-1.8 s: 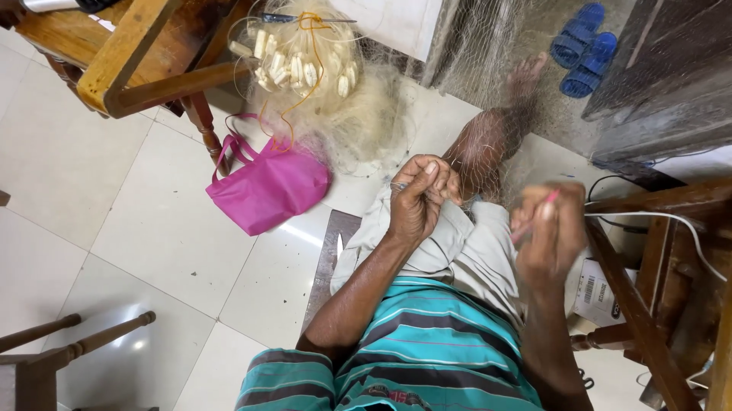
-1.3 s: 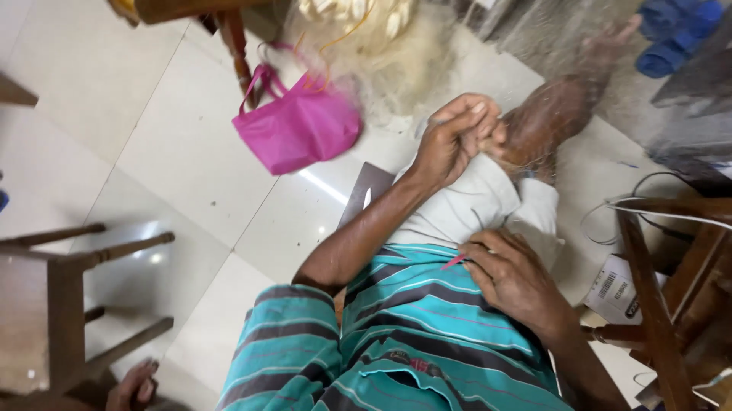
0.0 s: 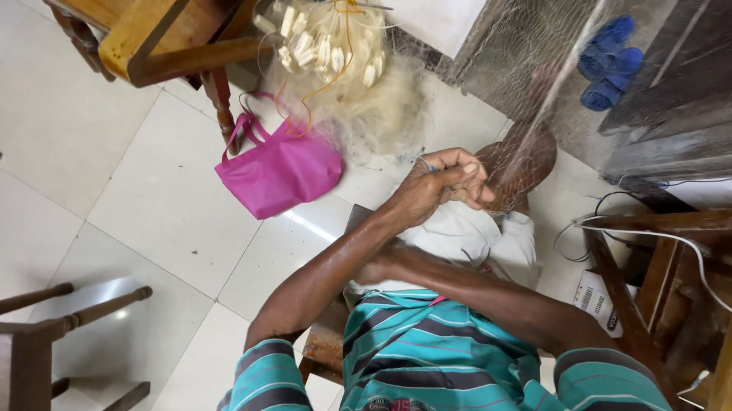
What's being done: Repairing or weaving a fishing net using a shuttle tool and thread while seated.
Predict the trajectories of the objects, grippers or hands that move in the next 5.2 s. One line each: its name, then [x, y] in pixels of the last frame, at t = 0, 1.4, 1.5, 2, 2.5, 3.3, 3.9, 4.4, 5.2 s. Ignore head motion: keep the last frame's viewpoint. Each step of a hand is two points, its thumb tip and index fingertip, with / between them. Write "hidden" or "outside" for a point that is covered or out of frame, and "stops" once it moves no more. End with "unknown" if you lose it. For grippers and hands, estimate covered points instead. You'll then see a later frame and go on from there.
translucent fishing net: [535, 97] [565, 121] stops
left hand: [474, 166]/[486, 174] [473, 206]/[485, 204] [475, 207]/[487, 206] [489, 212]/[501, 211] [487, 213]/[499, 212] [497, 215]/[508, 215] [499, 215]/[510, 216] [507, 216]/[516, 211] [528, 215]/[532, 215]
right hand: [349, 289]/[344, 283] [535, 223]/[513, 229] [532, 216]/[511, 225] [529, 206]/[512, 216] [521, 216]/[518, 230] [530, 205]/[515, 229] [529, 206]/[522, 236] [530, 201]/[525, 236] [530, 208]/[526, 241]

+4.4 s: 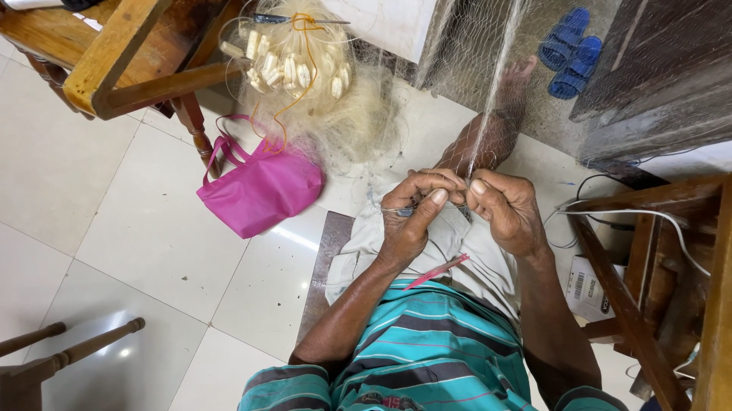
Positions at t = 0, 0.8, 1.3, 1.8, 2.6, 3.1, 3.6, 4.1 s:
small metal knife: hidden hidden hidden [474, 208] [343, 248] hidden hidden hidden
translucent fishing net: [489, 100] [494, 103] [491, 104] [488, 101] [437, 126] [421, 139] [420, 135] [460, 116]
left hand: [447, 192]/[457, 188] [469, 191]/[473, 190] [468, 191]/[469, 195] [442, 176]/[452, 180] [384, 136]/[393, 141] [372, 133]/[384, 138] [371, 144]/[382, 147] [370, 169]/[382, 166]
right hand: [475, 179]/[476, 214] [476, 186]/[478, 219] [475, 187]/[477, 222] [474, 212]/[481, 237] [344, 232]/[345, 232] [329, 241]/[337, 246] [333, 239]/[327, 231] [427, 291]/[425, 277]

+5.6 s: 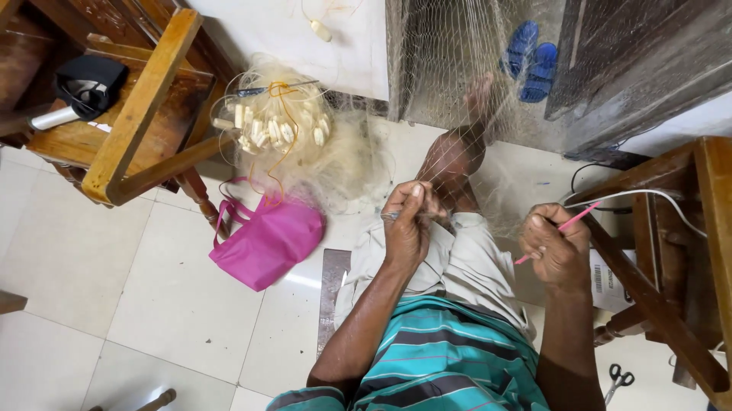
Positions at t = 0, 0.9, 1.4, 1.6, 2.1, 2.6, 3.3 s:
pink netting shuttle: [558, 232] [554, 209] [529, 201] [489, 211] [482, 224] [468, 218] [462, 214]
translucent fishing net: [460, 108] [449, 110] [439, 111] stops
left hand: [420, 189]/[427, 186] [416, 182]/[422, 185] [430, 189]/[433, 188] [418, 189]/[421, 185] [405, 189]/[410, 188] [408, 193]/[413, 193] [415, 201]/[422, 198]
right hand: [535, 219]/[530, 214] [528, 191]/[526, 195] [521, 211]/[515, 189] [477, 212]/[473, 202] [471, 221]/[460, 212] [461, 217]/[454, 208] [436, 208]/[452, 198]

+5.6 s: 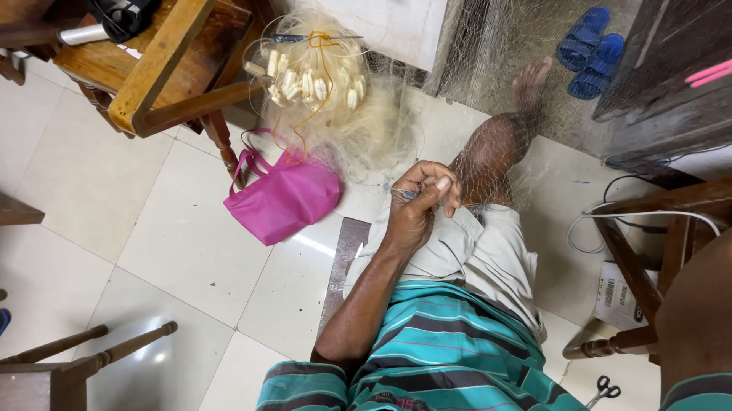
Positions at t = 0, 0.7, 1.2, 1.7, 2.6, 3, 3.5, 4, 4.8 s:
pink netting shuttle: hidden hidden [662, 173] [524, 176] [542, 164] [544, 163] [545, 163] [554, 154] [538, 153]
left hand: [447, 181]/[452, 175] [421, 177]/[424, 178] [420, 180]/[420, 179] [427, 178]/[428, 167] [441, 180]/[443, 162] [456, 197]/[455, 172] [462, 199]/[462, 175] [446, 186]/[445, 166] [456, 198]/[457, 171]

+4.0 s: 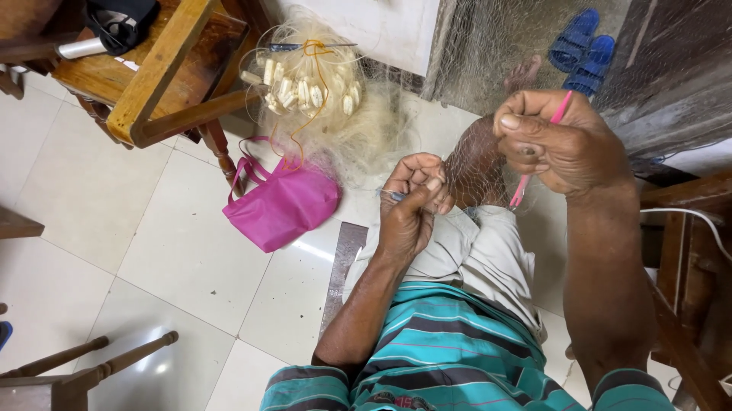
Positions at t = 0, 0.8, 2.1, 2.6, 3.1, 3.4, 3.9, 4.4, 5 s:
pink netting shuttle: [541, 150] [525, 149] [579, 211] [574, 208] [579, 201] [600, 193] [579, 201] [567, 189] [538, 218]
translucent fishing net: [483, 103] [475, 107] [512, 105] [511, 103] [505, 101] stops
left hand: [439, 184]/[437, 165] [449, 196]/[449, 169] [482, 189]/[488, 183] [466, 177]/[472, 174] [469, 181]/[473, 182] [474, 187]/[476, 192] [480, 192]/[485, 194] [478, 196]/[482, 194] [480, 199]/[480, 189]
right hand: [505, 124]/[502, 134] [486, 124]/[483, 135] [570, 185]/[563, 188] [564, 183]/[558, 187] [569, 174]/[557, 174] [574, 168]/[565, 174] [545, 178]/[534, 189] [534, 167]/[518, 171] [472, 208]/[455, 213]

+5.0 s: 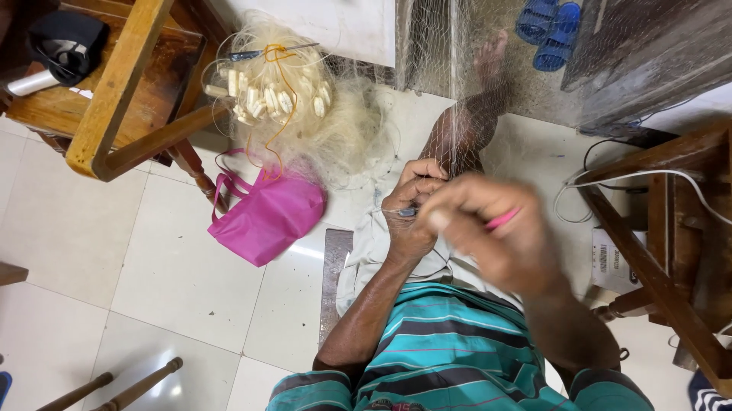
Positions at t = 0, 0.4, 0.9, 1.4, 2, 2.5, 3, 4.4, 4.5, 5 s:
pink netting shuttle: [501, 219] [381, 315] [479, 298] [495, 199] [489, 198] [463, 201] [460, 201] [505, 194] [497, 196] [604, 207]
translucent fishing net: [461, 91] [463, 90] [442, 93] [435, 98] [438, 97] [441, 94] [440, 94] [441, 93] [441, 91] [438, 98]
left hand: [450, 197]/[448, 186] [439, 185]/[442, 185] [427, 180]/[424, 178] [424, 182]/[424, 184] [434, 188]/[439, 189] [437, 185]/[443, 181] [433, 181]/[438, 175] [423, 171]/[427, 177] [420, 170]/[424, 174] [417, 179]/[420, 181]
right hand: [433, 216]/[418, 222] [372, 311]/[365, 277] [478, 304]/[448, 284] [470, 195]/[470, 190] [461, 197]/[461, 194] [439, 205]/[445, 188] [428, 218]/[441, 184] [563, 218]/[566, 208] [556, 222]/[559, 211] [685, 237]/[666, 231]

